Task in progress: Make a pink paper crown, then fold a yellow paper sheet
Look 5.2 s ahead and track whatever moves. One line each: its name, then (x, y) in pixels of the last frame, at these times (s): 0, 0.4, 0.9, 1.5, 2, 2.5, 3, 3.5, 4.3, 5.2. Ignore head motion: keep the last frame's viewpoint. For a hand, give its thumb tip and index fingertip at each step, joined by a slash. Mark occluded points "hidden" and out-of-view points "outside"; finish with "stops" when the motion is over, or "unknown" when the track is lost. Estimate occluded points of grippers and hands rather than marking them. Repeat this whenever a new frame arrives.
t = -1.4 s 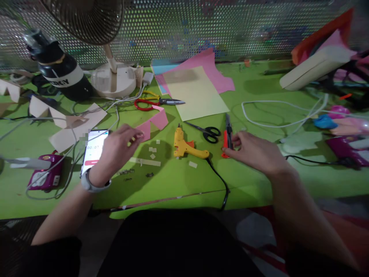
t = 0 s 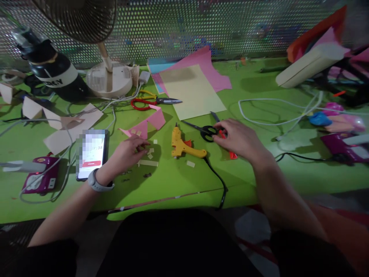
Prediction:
black-handled scissors: (202, 130) (204, 130) (207, 118) (160, 126) (157, 132) (156, 131) (163, 146) (164, 151) (162, 155) (162, 155)
small yellow paper piece: (150, 150) (149, 151) (154, 144) (153, 143) (154, 146) (153, 148) (142, 133) (141, 134) (144, 136) (144, 136)
left hand: (146, 150)/(150, 147) (148, 153)/(148, 154) (153, 147)/(152, 137) (151, 146)/(149, 134) (154, 149)/(154, 139) (154, 150)/(154, 152) (142, 137)/(140, 138) (140, 138)/(138, 139) (143, 140)/(142, 142) (143, 141)/(141, 142)
right hand: (214, 136)/(213, 130) (208, 139)/(210, 134) (204, 135)/(206, 127) (157, 145)/(167, 109) (158, 145)/(165, 109) (160, 144)/(161, 119) (163, 162)/(166, 145) (161, 166)/(164, 157) (155, 169)/(166, 163) (154, 168)/(169, 163)

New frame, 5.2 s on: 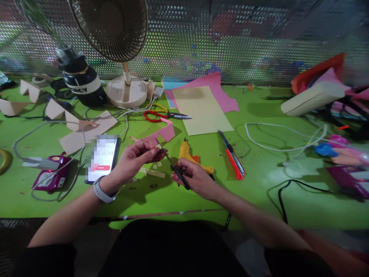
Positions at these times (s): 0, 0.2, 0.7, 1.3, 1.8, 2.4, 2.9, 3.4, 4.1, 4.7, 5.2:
black-handled scissors: (174, 167) (174, 167) (184, 150) (173, 152) (173, 153) (176, 152) (181, 148) (174, 164) (174, 168) stops
small yellow paper piece: (159, 147) (159, 147) (164, 156) (169, 167) (169, 168) (168, 165) (169, 160) (159, 149) stops
left hand: (159, 151)/(156, 152) (159, 151)/(156, 152) (165, 159)/(162, 159) (168, 173)/(166, 174) (167, 174)/(166, 174) (167, 168)/(164, 168) (169, 165)/(168, 168) (161, 153)/(159, 155) stops
right hand: (166, 179)/(178, 175) (166, 179)/(179, 176) (176, 169)/(182, 153) (171, 170)/(171, 138) (171, 171)/(168, 143) (169, 169)/(170, 143) (171, 162)/(174, 140) (167, 183)/(169, 170) (166, 185)/(169, 175) stops

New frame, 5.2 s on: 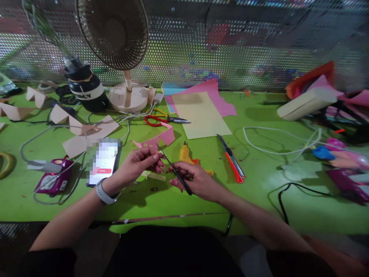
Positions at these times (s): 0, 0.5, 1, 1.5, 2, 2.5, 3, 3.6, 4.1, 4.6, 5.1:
black-handled scissors: (174, 170) (203, 145) (210, 147) stops
yellow hot glue gun: (187, 158) (187, 158) (187, 158) (187, 158) (187, 158) (189, 162) (195, 159) (173, 166) stops
pink paper crown strip: (156, 139) (156, 139) (156, 139) (156, 139) (156, 139) (158, 140) (159, 142) (162, 141) stops
small yellow paper piece: (161, 154) (162, 153) (165, 156) (165, 155) (165, 156) (151, 147) stops
left hand: (160, 157)/(160, 160) (162, 157)/(161, 159) (165, 158)/(163, 161) (166, 160)/(167, 161) (166, 161)/(168, 163) (147, 149)/(151, 151) (149, 148)/(150, 149) (150, 146)/(151, 149) (151, 148)/(152, 151) stops
right hand: (168, 185)/(168, 177) (194, 156)/(197, 143) (211, 152)/(210, 148) (169, 159)/(163, 157) (168, 160)/(162, 157) (198, 174)/(191, 159) (196, 170)/(194, 159) (174, 179)/(178, 173) stops

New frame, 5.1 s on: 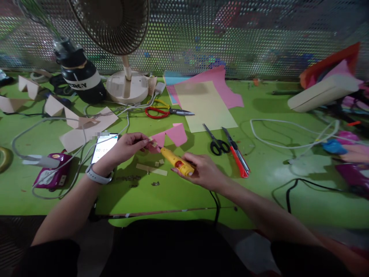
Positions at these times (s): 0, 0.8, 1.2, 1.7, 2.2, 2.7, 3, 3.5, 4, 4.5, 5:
yellow hot glue gun: (177, 163) (189, 168) stops
pink paper crown strip: (164, 136) (165, 124) (169, 130) (171, 131) (172, 130) (170, 133) (171, 133) (170, 134) (171, 132) (171, 132) (169, 128)
small yellow paper piece: (150, 139) (150, 133) (155, 139) (156, 141) (157, 141) (168, 147) (167, 148) (167, 148) (166, 147) (166, 147) (161, 143)
left hand: (152, 142)/(153, 146) (149, 135)/(153, 137) (155, 144)/(157, 147) (156, 146)/(159, 147) (156, 146)/(160, 147) (157, 146)/(158, 144) (158, 147)/(158, 145) (159, 148)/(159, 145) (159, 148)/(159, 145) (158, 148)/(159, 145) (153, 143)/(149, 139)
right hand: (176, 172)/(181, 169) (190, 167)/(188, 157) (160, 141)/(156, 141) (159, 145)/(157, 146) (161, 143)/(160, 146) (171, 149)/(172, 150) (171, 150)/(170, 152) (170, 149)/(170, 152) (169, 150)/(170, 151) (170, 149)/(170, 151) (165, 147)/(167, 148)

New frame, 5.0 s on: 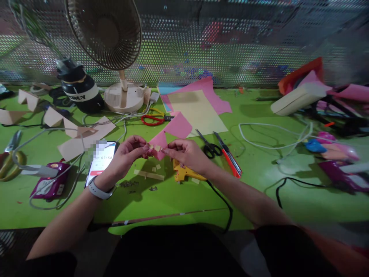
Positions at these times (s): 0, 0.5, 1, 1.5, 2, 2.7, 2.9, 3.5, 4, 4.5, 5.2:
pink paper crown strip: (165, 135) (161, 141) (152, 144) stops
small yellow paper piece: hidden hidden (163, 157) (163, 157) (163, 157) hidden hidden hidden hidden (160, 159) (156, 153)
left hand: (150, 148)/(146, 145) (158, 156)/(154, 142) (141, 153)/(143, 134) (130, 140)/(132, 129) (136, 139)/(136, 131) (145, 169)/(151, 162) (147, 169)/(152, 164) (149, 167)/(152, 164) (152, 167)/(154, 165) (161, 168)/(164, 166) (159, 154)/(158, 151)
right hand: (161, 153)/(164, 153) (159, 158)/(164, 161) (169, 145)/(168, 141) (174, 158)/(169, 150) (214, 202)/(194, 193) (164, 164)/(161, 168) (164, 166)/(158, 165) (161, 167)/(157, 164) (159, 162)/(157, 165) (157, 165)/(157, 156) (211, 152)/(216, 153)

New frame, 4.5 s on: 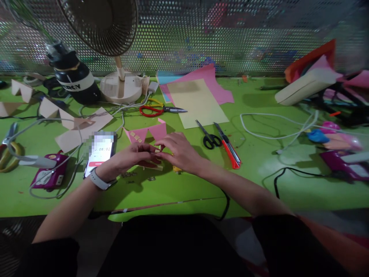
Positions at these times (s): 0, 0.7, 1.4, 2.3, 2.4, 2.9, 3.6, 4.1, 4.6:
black-handled scissors: (208, 136) (206, 134) (190, 138) (176, 163) (176, 163) (175, 163) (175, 163) (169, 170) (158, 184)
small yellow paper piece: (157, 149) (153, 143) (155, 143) (157, 147) (157, 147) (157, 147) (157, 147) (149, 135) (159, 146)
left hand: (158, 158)/(161, 157) (156, 145)/(156, 141) (155, 145)/(156, 134) (156, 149)/(155, 132) (156, 148)/(155, 132) (155, 148)/(155, 132) (155, 148)/(155, 132) (145, 137)/(143, 121) (154, 148)/(152, 127)
right hand: (154, 155)/(154, 147) (209, 143)/(214, 144) (192, 152)/(194, 146) (174, 180)/(182, 169) (173, 179)/(183, 169) (172, 178)/(183, 170) (172, 178)/(184, 170) (171, 179)/(175, 174) (167, 155)/(162, 152)

